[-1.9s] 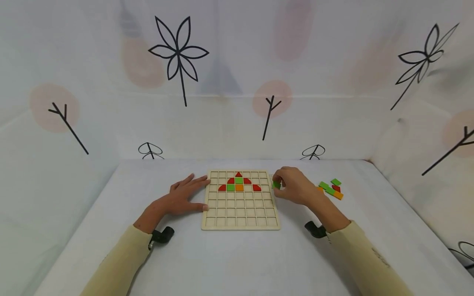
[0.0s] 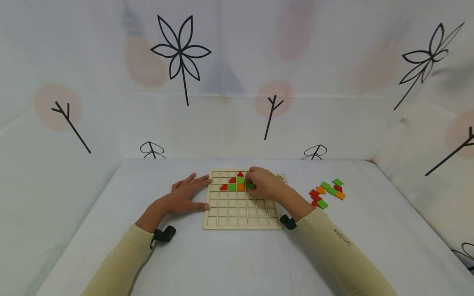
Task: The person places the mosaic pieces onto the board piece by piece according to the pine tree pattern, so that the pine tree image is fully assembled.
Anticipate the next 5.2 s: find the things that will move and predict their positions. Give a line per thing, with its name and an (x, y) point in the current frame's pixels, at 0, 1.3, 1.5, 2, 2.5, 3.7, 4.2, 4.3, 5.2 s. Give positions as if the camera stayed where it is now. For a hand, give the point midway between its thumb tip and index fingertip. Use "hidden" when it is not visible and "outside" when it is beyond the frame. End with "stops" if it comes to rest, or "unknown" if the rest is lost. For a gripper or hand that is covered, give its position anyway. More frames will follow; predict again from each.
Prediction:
right hand: (253, 189) (288, 187) (296, 187) (314, 185) (320, 192) (317, 192) (322, 197) stops

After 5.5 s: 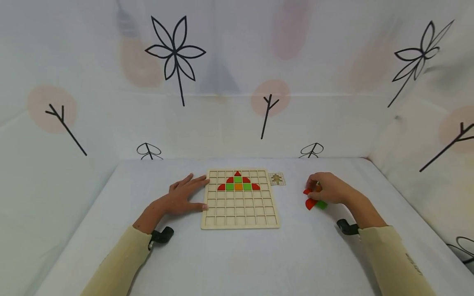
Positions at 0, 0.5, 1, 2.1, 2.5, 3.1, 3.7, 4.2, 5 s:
red quarter-circle tile: (307, 192) (299, 187) (281, 186) (237, 188) (230, 192) stops
right hand: (315, 194) (307, 189) (288, 188) (243, 191) (236, 194) (236, 197) (236, 197) (241, 195) (280, 193)

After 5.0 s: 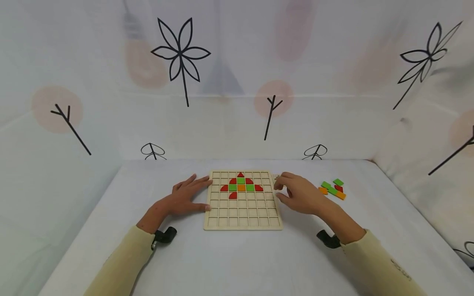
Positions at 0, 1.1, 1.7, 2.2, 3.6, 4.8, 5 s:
red quarter-circle tile: (339, 188) (339, 188) (339, 188) (340, 188) (349, 199) (322, 195) (314, 194)
right hand: (283, 195) (333, 190) (346, 190) (348, 192) (358, 203) (330, 199) (323, 199)

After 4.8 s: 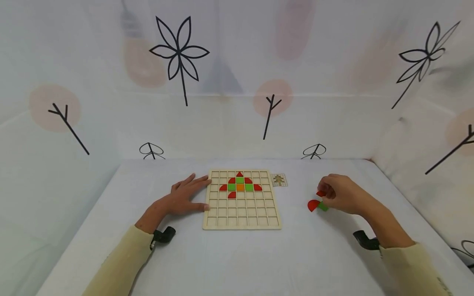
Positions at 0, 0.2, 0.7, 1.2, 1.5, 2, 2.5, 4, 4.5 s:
red quarter-circle tile: (321, 194) (313, 193) (289, 191) (270, 192) (261, 192) (253, 192) (250, 194) stops
right hand: (329, 198) (322, 198) (299, 195) (277, 197) (268, 196) (260, 197) (256, 196) (281, 191) (310, 179)

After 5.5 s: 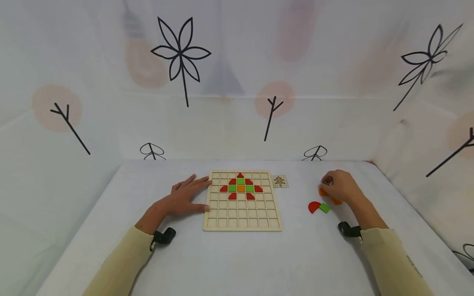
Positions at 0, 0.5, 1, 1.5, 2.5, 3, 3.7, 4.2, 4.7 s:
green square tile: (325, 185) (324, 185) (323, 185) (318, 182) (282, 182) (259, 188) (244, 194) stops
right hand: (329, 186) (330, 186) (330, 188) (324, 184) (289, 184) (265, 190) (247, 198) stops

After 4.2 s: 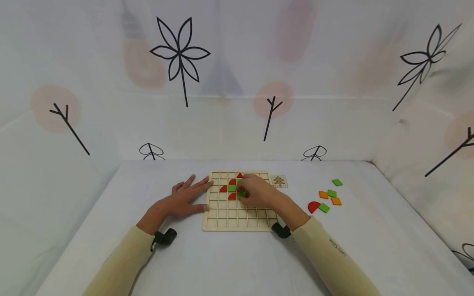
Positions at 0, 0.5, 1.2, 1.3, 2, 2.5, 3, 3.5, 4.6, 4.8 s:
right hand: (245, 196) (245, 197) (257, 196) (263, 195) (299, 195) (318, 203) (323, 206) (320, 208) (320, 212) (320, 212)

